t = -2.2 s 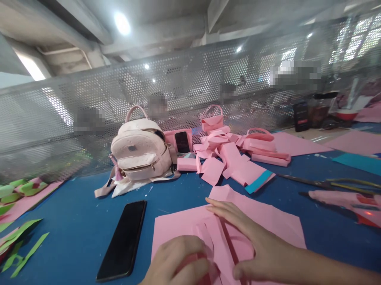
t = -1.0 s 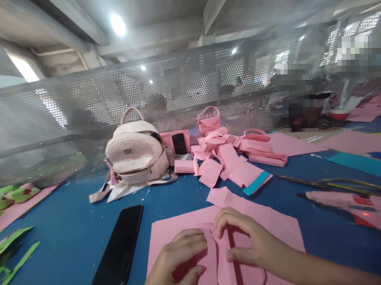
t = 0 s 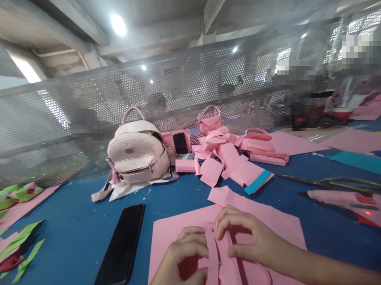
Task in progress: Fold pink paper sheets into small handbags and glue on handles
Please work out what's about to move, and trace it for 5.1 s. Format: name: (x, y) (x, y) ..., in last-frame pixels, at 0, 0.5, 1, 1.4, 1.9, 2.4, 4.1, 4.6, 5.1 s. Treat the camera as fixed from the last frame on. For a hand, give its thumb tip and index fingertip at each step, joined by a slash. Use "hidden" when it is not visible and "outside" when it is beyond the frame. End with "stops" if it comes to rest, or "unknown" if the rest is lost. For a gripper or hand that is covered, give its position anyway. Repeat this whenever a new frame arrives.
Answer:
small pink paper handbag: (221, 255) (221, 257) (221, 258) (222, 259) (223, 261) (213, 259) (222, 257) (223, 258) (213, 257)
left hand: (206, 271)/(215, 264) (203, 278)/(216, 263) (212, 280)/(220, 275) (214, 272)/(213, 266) (218, 272)/(219, 279) (195, 252)/(207, 256) unknown
right hand: (222, 257)/(220, 242) (220, 254)/(220, 242) (221, 249)/(219, 240) (218, 246)/(220, 237) (219, 248)/(221, 237) (224, 229)/(221, 232) (228, 253)/(222, 251) (227, 254)/(223, 252) (252, 251)/(219, 237)

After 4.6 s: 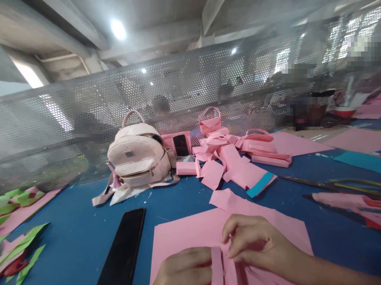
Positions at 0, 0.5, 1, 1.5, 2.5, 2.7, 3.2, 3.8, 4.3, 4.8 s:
small pink paper handbag: (226, 266) (215, 264) (210, 248) (214, 253) (211, 251) (213, 240) (211, 132) (215, 127) (220, 127) (221, 128)
right hand: (230, 261)/(226, 259) (257, 260)/(222, 244) (228, 253)/(228, 252) (236, 252)/(215, 240) (230, 249)/(212, 226) (236, 242)/(220, 212) (258, 268)/(239, 265) (259, 269)/(240, 276) (259, 269)/(242, 280) (239, 216)/(234, 218)

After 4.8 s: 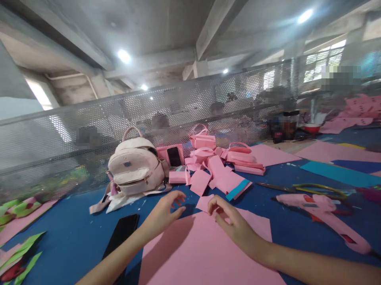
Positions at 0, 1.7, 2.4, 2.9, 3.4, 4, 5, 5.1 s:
large pink paper sheet: (202, 253) (178, 271) (210, 275) (217, 273) (211, 268) (204, 284) (194, 253) (194, 253)
irregular pink paper offcut: (238, 212) hidden (230, 193) (235, 202) stops
left hand: (184, 205)/(187, 197) (135, 221)/(134, 223) (167, 211)/(168, 210) (175, 228)/(175, 228) (163, 234)/(166, 233) (178, 267)/(181, 224) (178, 254)/(190, 227) (179, 255)/(190, 229)
right hand: (214, 213)/(209, 214) (209, 204)/(224, 207) (214, 215)/(222, 218) (204, 211)/(193, 197) (221, 209)/(192, 197) (223, 245)/(187, 235) (217, 263)/(197, 233) (217, 265)/(197, 233)

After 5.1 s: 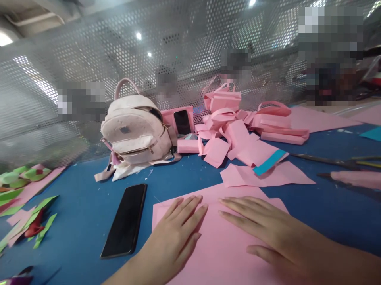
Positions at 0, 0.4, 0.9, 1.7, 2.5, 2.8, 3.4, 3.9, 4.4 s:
large pink paper sheet: (221, 241) (219, 241) (217, 241) (218, 244) (230, 248) (232, 247) (231, 244) (228, 249) (224, 219)
left hand: (197, 233)/(209, 207) (187, 225)/(207, 207) (180, 222)/(207, 210) (185, 223)/(207, 212) (181, 223)/(207, 217) (182, 223)/(210, 218) (186, 220)/(202, 207) (185, 217)/(179, 217) (164, 194)/(167, 191)
right hand: (245, 247)/(220, 214) (244, 246)/(220, 212) (245, 246)/(221, 213) (244, 244)/(221, 214) (248, 222)/(221, 205) (248, 218)/(223, 202) (245, 216)/(223, 202) (241, 219)/(221, 208) (220, 211)/(215, 203)

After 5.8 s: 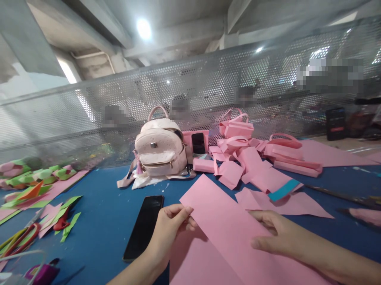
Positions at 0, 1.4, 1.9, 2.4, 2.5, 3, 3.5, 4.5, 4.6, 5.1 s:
large pink paper sheet: (238, 231) (251, 254) (255, 266) (257, 274) (255, 270) (248, 260) (249, 263) (239, 255) (238, 254) (238, 248)
left hand: (196, 206)/(192, 220) (198, 210)/(195, 224) (200, 217)/(195, 227) (208, 228)/(200, 240) (209, 228)/(201, 241) (212, 229)/(202, 247) (216, 233)/(204, 252) (208, 225)/(198, 244) (206, 222)/(197, 241) (203, 218)/(194, 236)
right hand: (248, 238)/(232, 218) (220, 207)/(231, 205) (219, 205)/(227, 203) unknown

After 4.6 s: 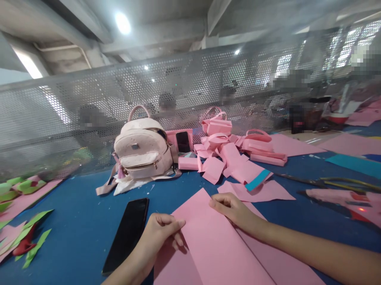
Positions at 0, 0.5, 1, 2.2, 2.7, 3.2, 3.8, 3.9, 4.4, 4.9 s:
large pink paper sheet: (217, 244) (218, 239) (215, 236) (207, 232) (202, 231) (201, 230) (199, 229) (198, 229) (196, 229) (194, 226)
left hand: (187, 219)/(180, 239) (185, 215)/(177, 234) (179, 207)/(171, 225) (170, 199)/(164, 215) (169, 196)/(164, 210) (166, 196)/(162, 209) (164, 192)/(155, 208) (163, 192)/(155, 207) (159, 189)/(151, 202) (152, 186)/(148, 193)
right hand: (207, 199)/(226, 208) (208, 206)/(230, 216) (209, 206)/(230, 218) (207, 215)/(231, 224) (205, 217)/(230, 230) (206, 221)/(232, 229) (206, 222)/(232, 230) (206, 222)/(231, 229) (208, 225)/(234, 225) (208, 222)/(234, 221)

